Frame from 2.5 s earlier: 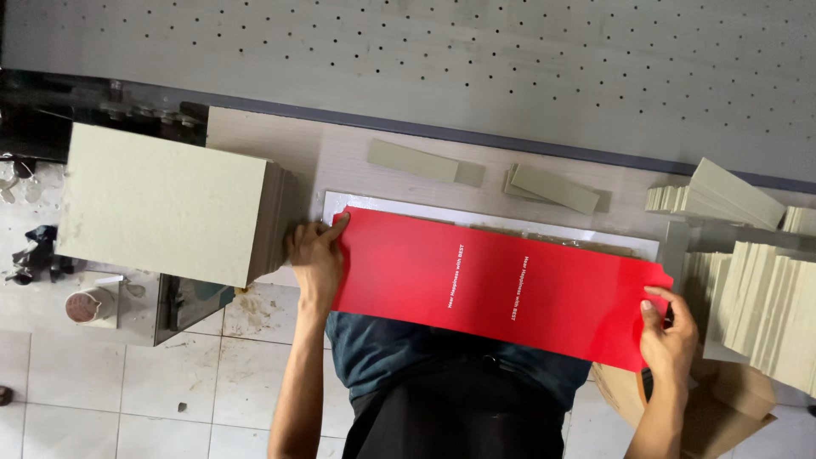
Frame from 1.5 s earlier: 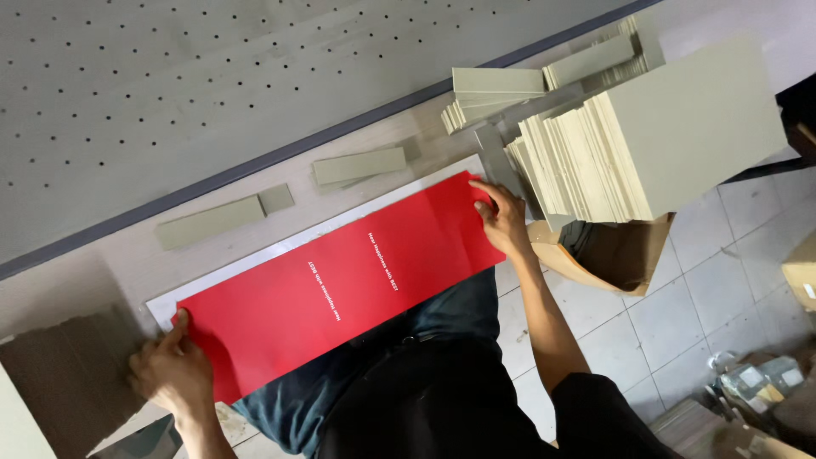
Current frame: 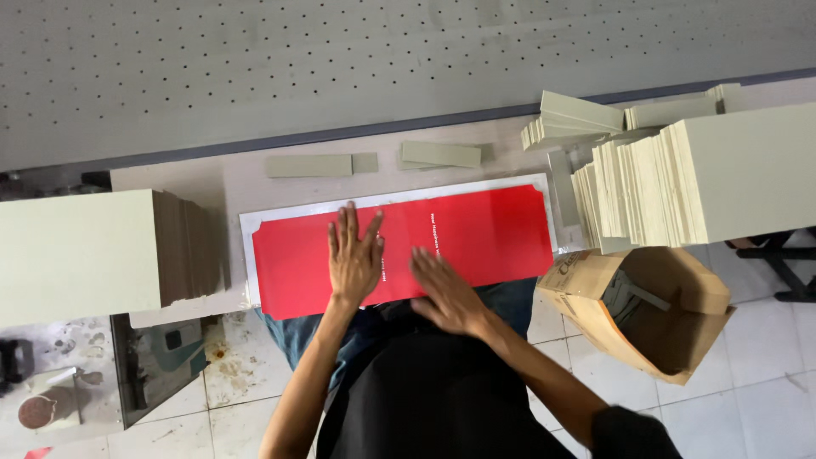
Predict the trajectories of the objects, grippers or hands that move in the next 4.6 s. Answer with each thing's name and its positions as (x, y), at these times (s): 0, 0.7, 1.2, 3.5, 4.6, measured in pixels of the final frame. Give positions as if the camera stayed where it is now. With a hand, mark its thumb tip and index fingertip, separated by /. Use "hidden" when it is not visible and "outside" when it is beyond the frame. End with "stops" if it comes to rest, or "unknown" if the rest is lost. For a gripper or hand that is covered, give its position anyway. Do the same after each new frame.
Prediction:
red printed cover sheet with white back: (403, 249) (403, 252) (404, 255) (465, 8) hidden
large grey cardboard panel: (66, 255) (66, 255) (66, 255) (296, 268) (346, 277)
large grey cardboard panel: (762, 172) (762, 172) (762, 172) (554, 235) (487, 248)
left hand: (383, 247)/(382, 219) (364, 254)/(358, 226) (345, 318)/(360, 279) (233, 305)/(226, 298) (378, 335)/(343, 283)
right hand: (412, 312)/(409, 272) (387, 318)/(378, 285) (466, 296)/(447, 260) (652, 263)/(659, 264) (511, 258)/(526, 243)

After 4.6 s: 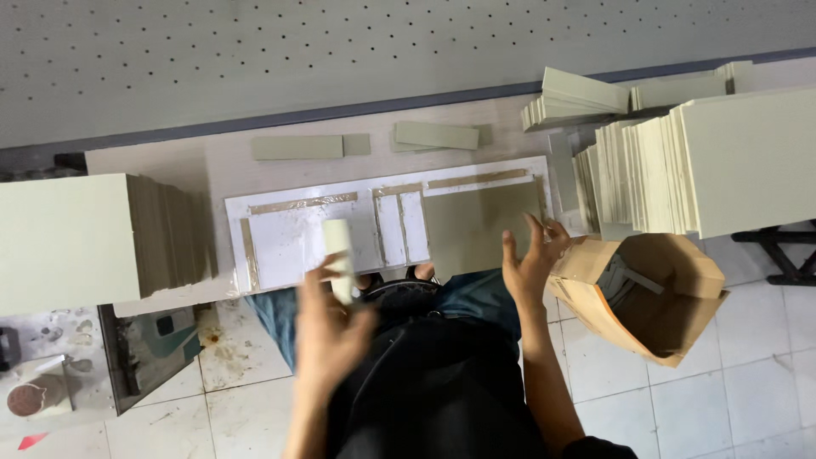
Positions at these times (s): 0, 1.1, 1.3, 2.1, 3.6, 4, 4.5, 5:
large grey cardboard panel: (338, 260) (317, 258) (315, 252) (317, 245) stops
narrow grey cardboard strip: (297, 147) (297, 147) (297, 147) (297, 147) (394, 260) (392, 247) stops
narrow grey cardboard strip: (436, 135) (436, 135) (436, 135) (436, 135) (441, 120) (455, 131) (415, 245) (414, 242)
left hand: (371, 320)/(334, 266) (382, 264)/(361, 228) (381, 259)/(362, 221) (366, 221)/(341, 186) (405, 244)/(373, 244) (404, 237)/(369, 231) (403, 267)/(394, 230) (401, 271)/(400, 231)
right hand: (509, 240)/(524, 225) (455, 246)/(471, 213) (453, 242)/(469, 208) (452, 199)/(473, 164) (463, 130)/(467, 127) (461, 158)/(463, 160) (409, 279)/(419, 241) (413, 270)/(414, 240)

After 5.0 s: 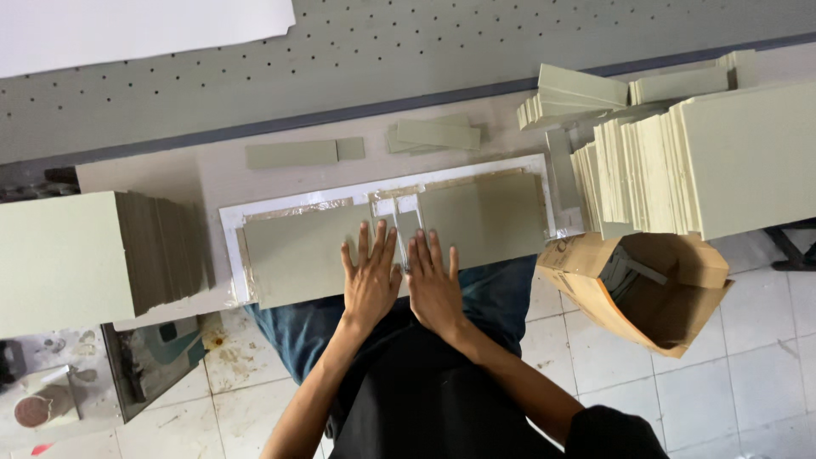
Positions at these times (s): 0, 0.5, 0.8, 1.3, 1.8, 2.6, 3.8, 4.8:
red printed cover sheet with white back: (134, 28) (134, 28) (134, 28) (134, 28) (134, 28) (134, 28) outside (257, 304)
large grey cardboard panel: (310, 255) (310, 255) (310, 255) (310, 255) (310, 255) (309, 255) (323, 242) hidden
large grey cardboard panel: (482, 222) (482, 222) (482, 222) (482, 222) (482, 222) (480, 223) (505, 219) (505, 219)
left hand: (399, 277)/(396, 237) (402, 267)/(400, 230) (406, 261)/(401, 228) (400, 255)/(402, 224) (396, 252)/(392, 216) (355, 244)/(331, 213) (324, 56)/(302, 6) unknown
right hand: (410, 277)/(411, 246) (406, 296)/(407, 252) (427, 298)/(410, 260) (422, 294)/(409, 253) (424, 285)/(404, 239) (444, 238)/(465, 205) (447, 246)/(476, 198) (497, 174)/(525, 164)

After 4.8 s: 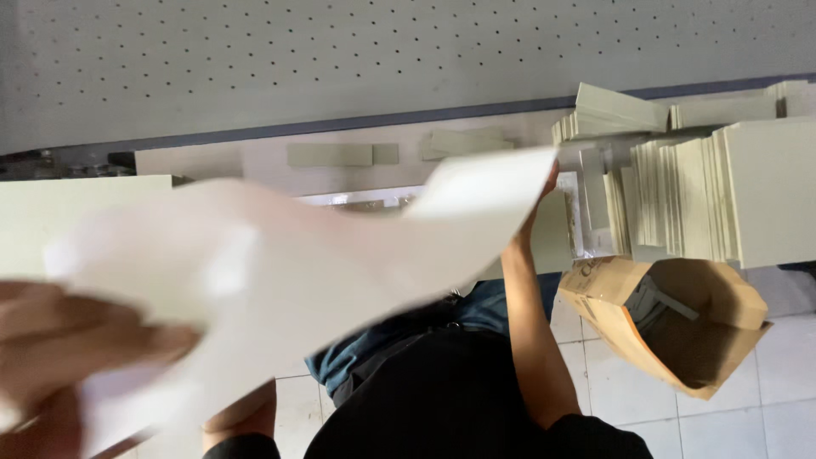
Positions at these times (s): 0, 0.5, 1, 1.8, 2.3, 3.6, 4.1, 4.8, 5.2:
red printed cover sheet with white back: (293, 274) (395, 252) (392, 245) (387, 235) (392, 232) (435, 221) (424, 233) (415, 244) (418, 242)
right hand: (526, 180)/(555, 173) (671, 245)/(718, 231) (607, 239)/(601, 224) (589, 232)/(582, 217) (586, 229)/(580, 214) (566, 219)/(558, 195) (466, 235)/(481, 202) (416, 247)/(428, 211) (422, 285)/(417, 248)

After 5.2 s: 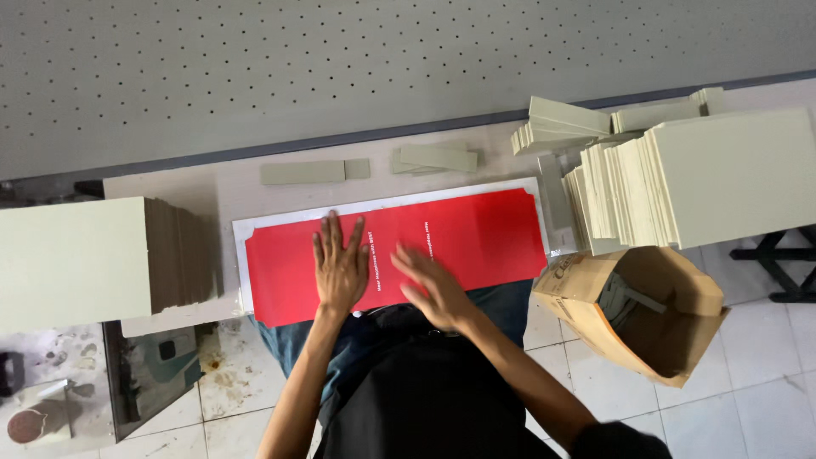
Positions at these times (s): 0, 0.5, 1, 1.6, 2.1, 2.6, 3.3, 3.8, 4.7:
red printed cover sheet with white back: (398, 255) (399, 257) (396, 207) outside stops
large grey cardboard panel: (66, 263) (66, 263) (66, 263) (66, 263) (65, 289) (296, 290) (319, 282) (319, 268) (316, 268)
large grey cardboard panel: (737, 175) (737, 175) (737, 175) (737, 175) (732, 178) (511, 246) (482, 248) (478, 242) (476, 240)
left hand: (368, 255)/(363, 227) (348, 331)/(350, 282) (261, 237)/(292, 224) (327, 36)/outside (154, 285)/(120, 258) (232, 295)/(227, 290) (335, 283)/(312, 260) (375, 264)/(362, 232) (322, 183)/(306, 196)
right hand: (404, 298)/(397, 263) (430, 336)/(417, 308) (524, 244)/(522, 236) (465, 81)/(474, 62) (674, 227)/(707, 197) (573, 259)/(581, 249) (473, 264)/(493, 232) (443, 245)/(459, 211) (462, 197)/(460, 193)

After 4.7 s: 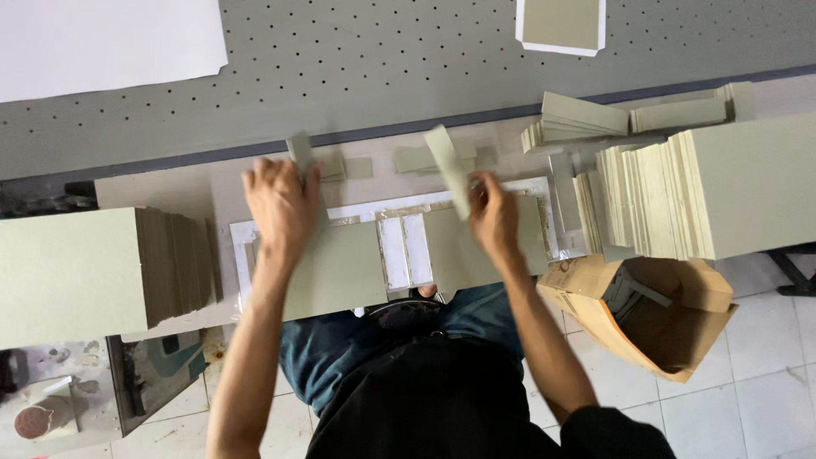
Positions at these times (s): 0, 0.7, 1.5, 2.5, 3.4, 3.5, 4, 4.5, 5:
red printed cover sheet with white back: (105, 43) (105, 43) (105, 43) outside (507, 306) (443, 282) (193, 277) (273, 231) (282, 222)
narrow grey cardboard strip: (306, 175) (393, 262) (389, 259) (386, 251) (386, 251) (386, 251) (386, 251) hidden hidden
narrow grey cardboard strip: (450, 171) (419, 259) (415, 255) (412, 250) (412, 250) (412, 250) (412, 250) hidden hidden
left hand: (323, 182)/(306, 196) (404, 271)/(394, 255) (403, 311)/(400, 244) (416, 95)/(397, 55) (356, 197)/(368, 180) (356, 215)/(350, 189) (269, 282)/(228, 277) (257, 270)/(263, 256) (258, 274)/(263, 253)
right hand: (471, 196)/(469, 192) (424, 279)/(424, 255) (412, 278)/(412, 246) (450, 228)/(464, 191) unknown

